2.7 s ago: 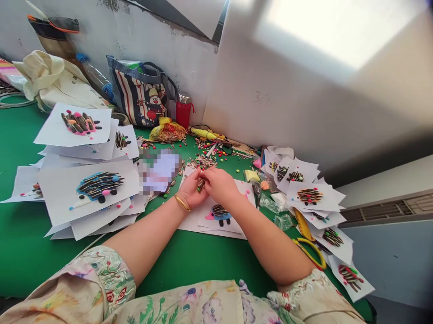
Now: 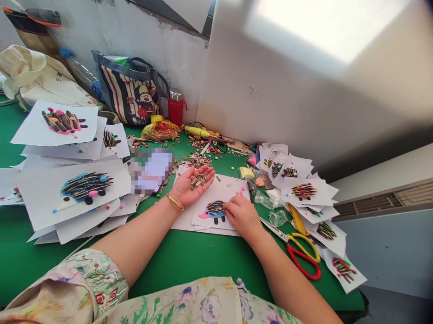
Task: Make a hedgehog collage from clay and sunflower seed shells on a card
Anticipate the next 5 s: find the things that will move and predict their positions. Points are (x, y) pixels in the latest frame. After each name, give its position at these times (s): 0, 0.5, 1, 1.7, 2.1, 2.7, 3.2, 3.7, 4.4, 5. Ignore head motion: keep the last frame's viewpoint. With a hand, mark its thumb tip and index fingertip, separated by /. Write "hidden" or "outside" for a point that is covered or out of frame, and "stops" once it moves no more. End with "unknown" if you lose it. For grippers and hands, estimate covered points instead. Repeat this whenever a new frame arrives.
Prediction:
striped sunflower seed shell: hidden hidden hidden hidden (233, 192) (222, 211) (221, 206) (220, 206) hidden hidden
right hand: (226, 207)/(222, 208) (225, 207)/(222, 208) (223, 206)/(222, 208) (229, 200)/(227, 202) (235, 195)/(232, 195) (226, 211)/(224, 212) (223, 205)/(222, 207) (222, 205)/(222, 208) (238, 192)/(236, 193) (241, 199)/(239, 200)

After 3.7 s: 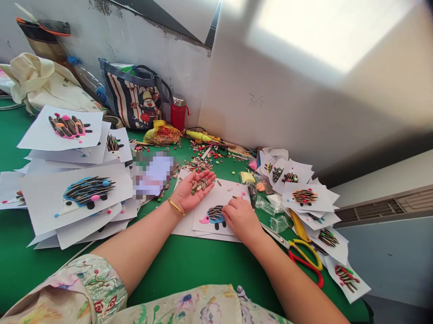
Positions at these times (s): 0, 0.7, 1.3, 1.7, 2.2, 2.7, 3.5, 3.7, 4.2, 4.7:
striped sunflower seed shell: (235, 197) (234, 196) (239, 201) (227, 214) (224, 212) hidden hidden hidden hidden hidden
right hand: (224, 211)/(224, 213) (239, 197)/(237, 198) (242, 205)/(240, 205) (231, 216)/(226, 216) (226, 212)/(223, 213) (229, 207)/(224, 206) (210, 178)/(206, 180) (215, 179)/(210, 179) (200, 188)/(197, 189) (203, 184)/(201, 185)

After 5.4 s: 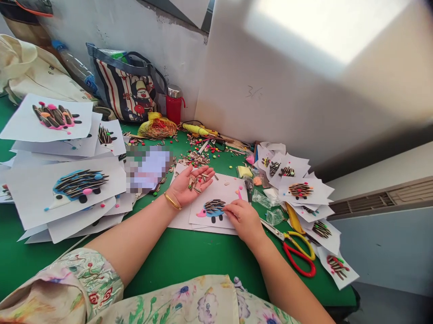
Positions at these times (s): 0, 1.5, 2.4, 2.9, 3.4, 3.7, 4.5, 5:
left hand: (193, 166)/(207, 166) (193, 166)/(207, 166) (193, 166)/(207, 166) (193, 166)/(207, 166) (193, 166)/(207, 166) (192, 166)/(205, 165) (189, 166)/(198, 165) (190, 166)/(199, 165)
right hand: (228, 210)/(223, 211) (230, 211)/(218, 204) (227, 211)/(221, 211) (223, 209)/(218, 209) (224, 210)/(217, 209) (226, 193)/(220, 193) (213, 157)/(209, 158) (218, 216)/(214, 216)

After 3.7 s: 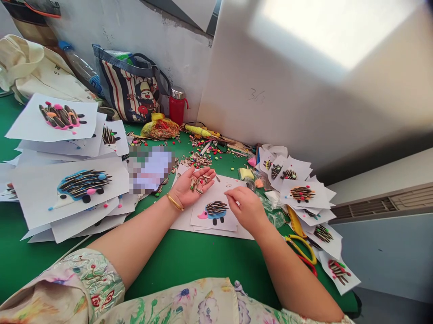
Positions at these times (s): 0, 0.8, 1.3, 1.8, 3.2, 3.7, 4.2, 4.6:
right hand: (229, 195)/(223, 195) (215, 158)/(212, 159) (220, 217)/(216, 218) (215, 216)/(213, 219) (211, 163)/(207, 160) (209, 161)/(206, 161) (215, 157)/(214, 159) (209, 156)/(207, 157)

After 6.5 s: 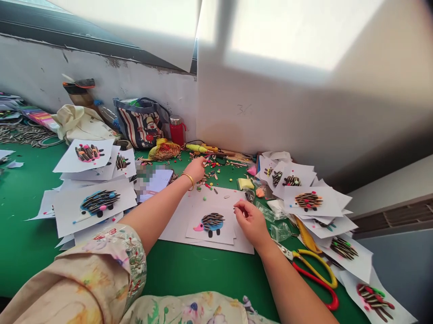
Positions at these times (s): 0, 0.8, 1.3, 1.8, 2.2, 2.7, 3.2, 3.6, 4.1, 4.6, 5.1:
left hand: (204, 166)/(206, 163) (191, 162)/(192, 160) (194, 164)/(195, 162) (194, 169)/(195, 169) unknown

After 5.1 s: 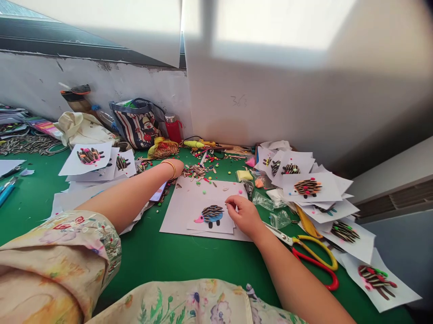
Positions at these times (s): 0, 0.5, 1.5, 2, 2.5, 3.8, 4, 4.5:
striped sunflower seed shell: (225, 202) (222, 210) (213, 219) (212, 218) hidden hidden hidden hidden
small bunch of sunflower seed shells: hidden hidden (192, 184) (194, 186) (196, 194) (193, 191) (192, 189) (190, 197)
left hand: (185, 172)/(183, 169) (197, 172)/(196, 175) (196, 184)/(191, 188) (199, 186)/(195, 189) (203, 191)/(201, 194) (199, 185)/(196, 189) (195, 183)/(197, 187) (190, 183)/(200, 183)
right hand: (229, 205)/(225, 206) (225, 211)/(224, 211) (216, 219)/(215, 221) (214, 218)/(214, 220) (207, 196)/(205, 196) (218, 218)/(216, 219) (218, 217)/(216, 219) (212, 202)/(209, 202)

